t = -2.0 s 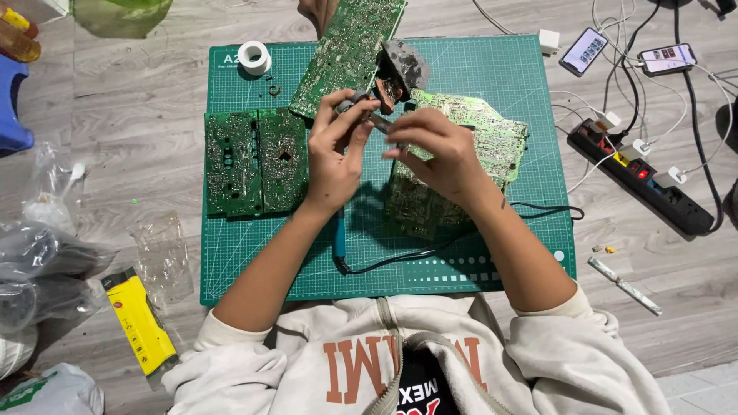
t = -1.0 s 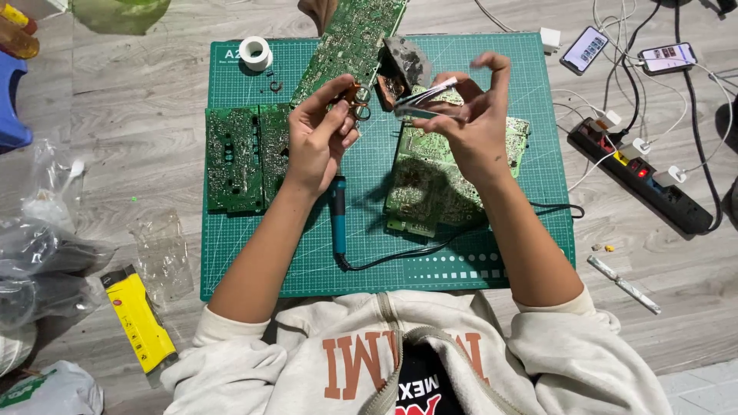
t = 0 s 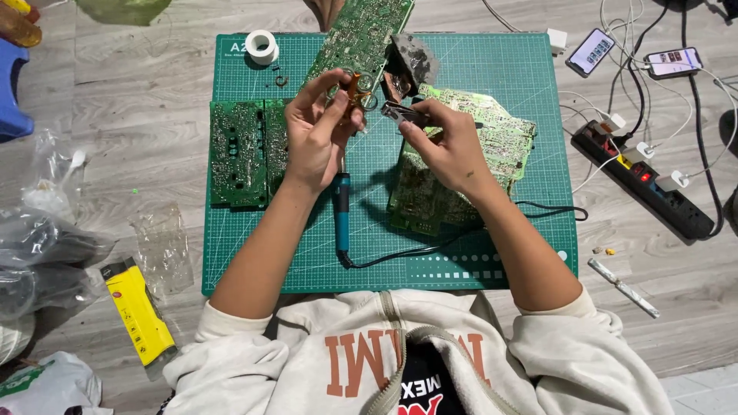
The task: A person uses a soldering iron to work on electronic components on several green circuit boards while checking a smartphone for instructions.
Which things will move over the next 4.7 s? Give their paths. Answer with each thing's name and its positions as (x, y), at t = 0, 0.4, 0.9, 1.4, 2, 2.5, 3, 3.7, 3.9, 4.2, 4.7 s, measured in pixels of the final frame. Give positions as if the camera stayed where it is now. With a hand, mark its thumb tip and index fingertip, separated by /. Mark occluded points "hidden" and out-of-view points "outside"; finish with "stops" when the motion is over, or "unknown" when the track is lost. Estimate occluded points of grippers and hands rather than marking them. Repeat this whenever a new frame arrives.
metal nail clipper: (404, 113) (399, 118) (398, 122) (403, 118) (398, 115) (386, 120) (268, 65) (269, 86) (274, 97) stops
copper wire coil component: (356, 92) (350, 88) (350, 88) (317, 69) (266, 67) (283, 76) stops
left hand: (345, 97)/(339, 73) (338, 95)/(333, 71) (339, 96)/(333, 73) (308, 72)/(297, 47) (267, 53)/(261, 37) (376, 126)/(384, 91) (253, 58)/(249, 43) (261, 81)/(275, 82) (338, 142)/(351, 135) (383, 180)/(386, 144) (362, 163)/(366, 150)
right hand: (401, 124)/(402, 122) (394, 129)/(400, 128) (394, 134)/(399, 130) (399, 126)/(402, 134) (394, 124)/(401, 129) (389, 130)/(388, 128) (406, 124)/(398, 122) (396, 131)/(396, 135) (397, 136)/(389, 137) (389, 156)/(386, 161) (382, 167)/(370, 162)

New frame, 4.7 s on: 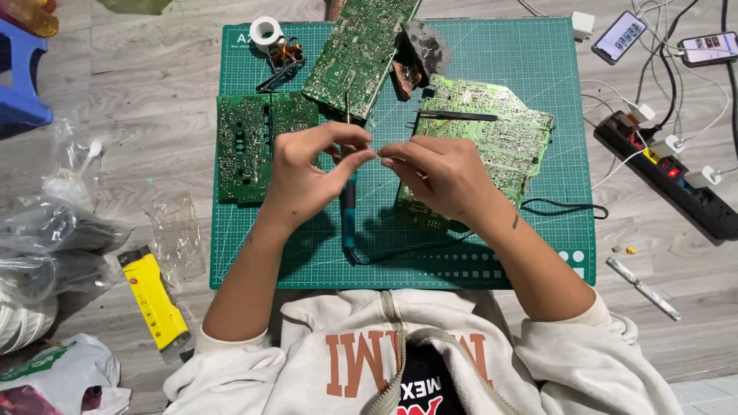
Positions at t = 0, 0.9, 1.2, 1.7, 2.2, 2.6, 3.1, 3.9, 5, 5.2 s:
soldering iron with teal handle: (348, 182) (346, 173) (360, 160) (437, 165) (429, 167) (425, 173) (431, 180) (415, 151) (385, 134) (380, 130)
left hand: (371, 152)/(375, 139) (355, 186)/(331, 159) (354, 182)/(350, 150) (421, 180)/(428, 149) (433, 179)/(413, 157) (427, 181)/(409, 164) (438, 185)/(418, 168) (421, 153)/(401, 142) (416, 151)/(404, 136) (410, 149)/(396, 134)
right hand: (391, 157)/(380, 151) (444, 137)/(434, 143) (468, 151)/(469, 143) (477, 180)/(470, 167) (464, 179)/(461, 169) (452, 181)/(453, 173) (468, 173)/(457, 167) (469, 160)/(444, 148) (438, 145)/(427, 139) (454, 134)/(440, 127)

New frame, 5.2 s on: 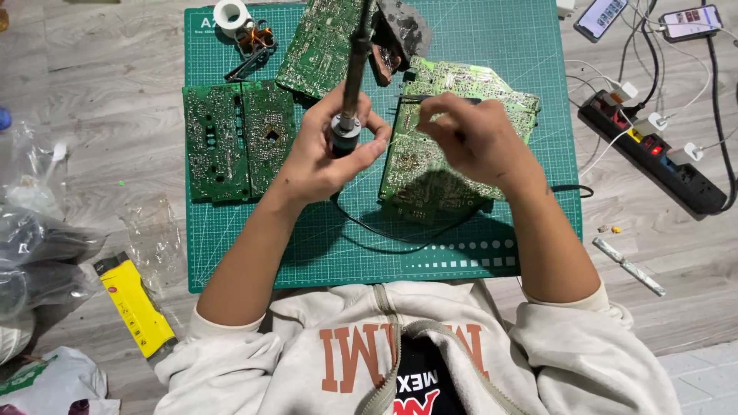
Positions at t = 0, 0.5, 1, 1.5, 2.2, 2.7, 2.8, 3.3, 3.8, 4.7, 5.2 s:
soldering iron with teal handle: (346, 123) (370, 128) (370, 139) (359, 104) (402, 167) (406, 164) (407, 163) (408, 150) (405, 146) stops
short piece of thin wire: hidden hidden hidden hidden hidden (424, 156) (424, 155) (418, 137) hidden hidden hidden
left hand: (382, 139)/(366, 124) (394, 147)/(395, 146) (398, 161)/(401, 161) (379, 127)/(386, 106) (400, 167)/(408, 145) (406, 173)/(414, 159) (405, 173)/(415, 160) (403, 160)/(415, 149) (403, 154)/(408, 138) (403, 151)/(411, 141) (400, 149)/(414, 140)
right hand: (428, 120)/(413, 115) (423, 126)/(410, 128) (419, 122)/(408, 124) (432, 110)/(422, 110) (521, 64)/(526, 53) (431, 144)/(430, 145) (430, 144)/(429, 144) (425, 136)/(423, 134) (420, 132)/(420, 132) (431, 128)/(426, 130) (426, 126)/(420, 130)

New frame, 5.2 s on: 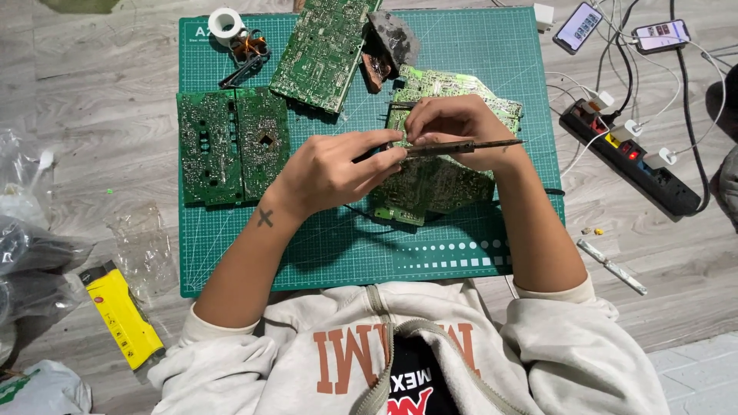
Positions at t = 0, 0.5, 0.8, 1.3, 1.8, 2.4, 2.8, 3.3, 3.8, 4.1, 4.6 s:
soldering iron with teal handle: (399, 152) (387, 124) (380, 118) (383, 129) (375, 122) (374, 123) (378, 125) (379, 128) (383, 126) (380, 130) (376, 134)
left hand: (392, 158)/(405, 149) (381, 135)/(389, 130) (374, 129)/(380, 125) (378, 140)/(381, 134) (374, 133)/(377, 110) (375, 132)/(379, 110) (380, 130)/(387, 112) (385, 137)/(382, 115) (386, 130)/(390, 117) (384, 135)/(381, 121) (377, 136)/(375, 131)
right hand: (416, 136)/(411, 140) (406, 136)/(402, 129) (404, 136)/(391, 133) (408, 127)/(398, 131) (406, 130)/(399, 132) (400, 127)/(396, 120) (386, 126)/(386, 119) (388, 132)/(393, 134) (386, 129)/(389, 121) (388, 134)/(388, 124) (382, 138)/(388, 132)

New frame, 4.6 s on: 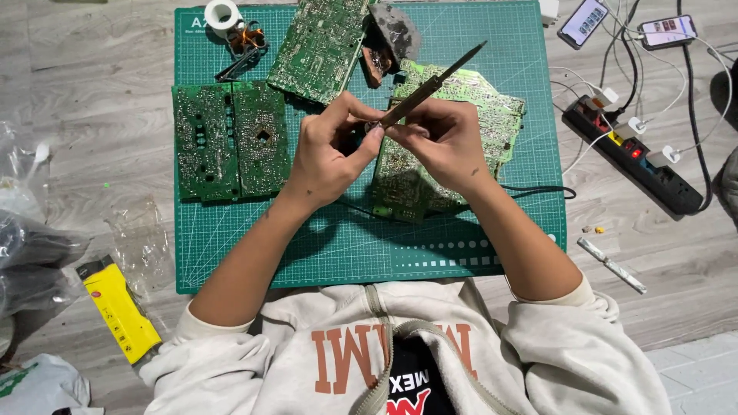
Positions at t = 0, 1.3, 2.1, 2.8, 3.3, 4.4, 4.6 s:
soldering iron with teal handle: (377, 126) (378, 128) (387, 154) (409, 179) (385, 144) (371, 125) (371, 127)
left hand: (378, 128)/(377, 123) (378, 135)/(374, 132) (395, 170)/(390, 156) (410, 180)/(407, 179) (383, 146)/(381, 144) (371, 129)/(365, 124) (370, 128)/(363, 125)
right hand: (384, 130)/(390, 124) (399, 127)/(386, 127) (410, 133)/(417, 139) (424, 160)/(419, 158) (405, 148)/(395, 133) (395, 144)/(390, 125) (397, 142)/(390, 126)

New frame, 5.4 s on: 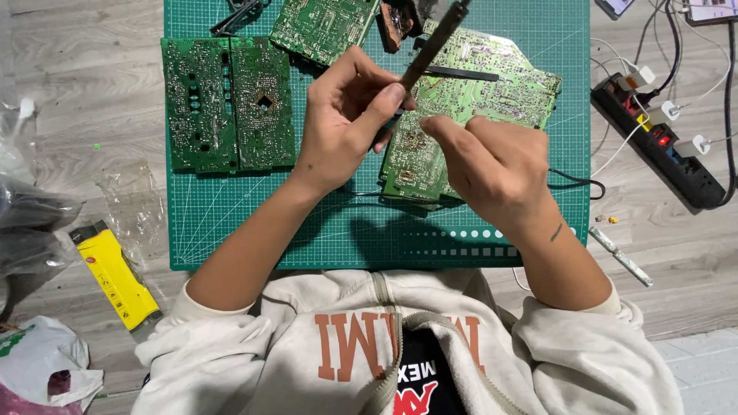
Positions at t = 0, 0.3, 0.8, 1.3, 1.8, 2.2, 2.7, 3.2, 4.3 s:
soldering iron with teal handle: (400, 96) (412, 103) (442, 162) (463, 205) (446, 171) (406, 111) (377, 103) (377, 102) (434, 147)
left hand: (400, 95)/(394, 88) (415, 107)/(408, 103) (442, 174)/(447, 163) (459, 208)/(459, 204) (440, 176)/(441, 167) (405, 122)/(395, 105) (372, 94)/(371, 84) (378, 97)/(376, 88) (437, 159)/(437, 145)
right hand: (445, 119)/(430, 116) (444, 122)/(429, 116) (483, 130)/(475, 128) (496, 159)/(483, 151) (471, 168)/(458, 163) (480, 159)/(460, 160) (453, 138)/(438, 126) (446, 127)/(435, 120) (479, 137)/(458, 139)

